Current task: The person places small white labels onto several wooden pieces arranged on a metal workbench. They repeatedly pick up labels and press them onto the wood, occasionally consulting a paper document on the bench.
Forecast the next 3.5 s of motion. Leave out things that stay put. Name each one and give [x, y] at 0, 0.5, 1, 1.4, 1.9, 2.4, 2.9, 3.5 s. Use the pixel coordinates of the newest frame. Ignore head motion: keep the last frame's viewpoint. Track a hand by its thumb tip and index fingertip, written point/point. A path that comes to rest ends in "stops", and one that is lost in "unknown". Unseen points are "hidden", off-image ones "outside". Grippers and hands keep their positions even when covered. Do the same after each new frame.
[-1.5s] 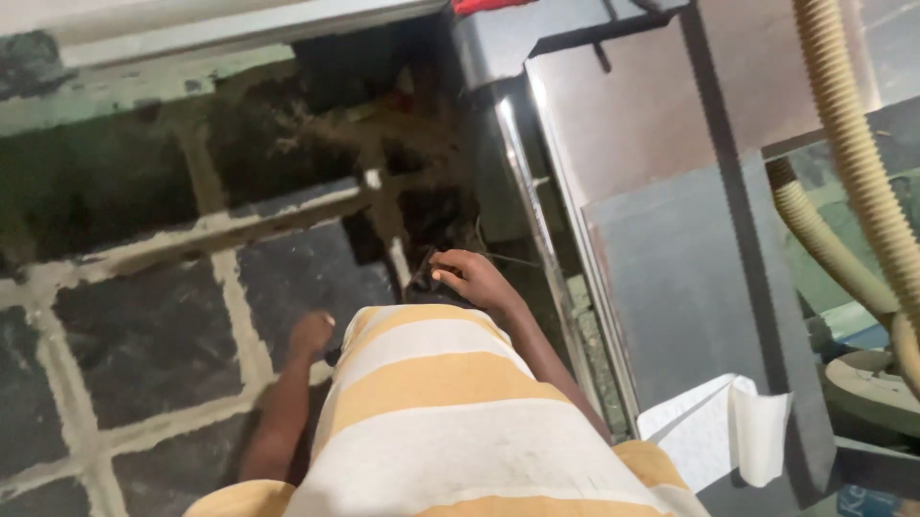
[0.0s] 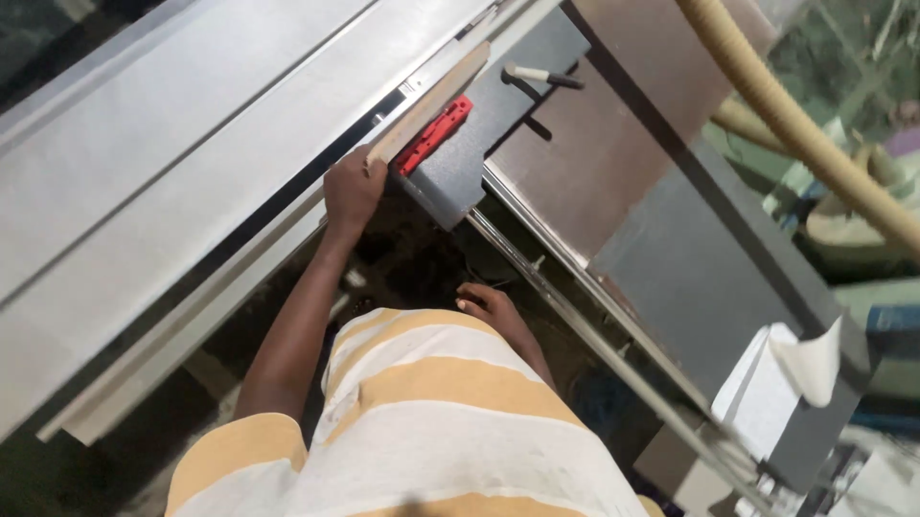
light wooden strip: [427, 103] [593, 268] [678, 456] [682, 456] [670, 446] [755, 441] [760, 380] [762, 387]
stapled white paper document: [772, 381] [772, 381] [772, 381] [772, 381] [747, 391] stops
left hand: [384, 154]/[379, 154] [484, 325]/[497, 311] [600, 400]/[609, 392] [765, 383]/[763, 349] [772, 372]/[774, 343] [704, 376]/[717, 384] [603, 377]/[611, 369] [538, 384]/[538, 383]
right hand: [459, 302]/[460, 289] [509, 340]/[517, 308] [611, 415]/[619, 409] [647, 463]/[648, 463] [627, 474]/[628, 468] [696, 455]/[708, 451] [690, 388]/[716, 389] [673, 359]/[685, 354]

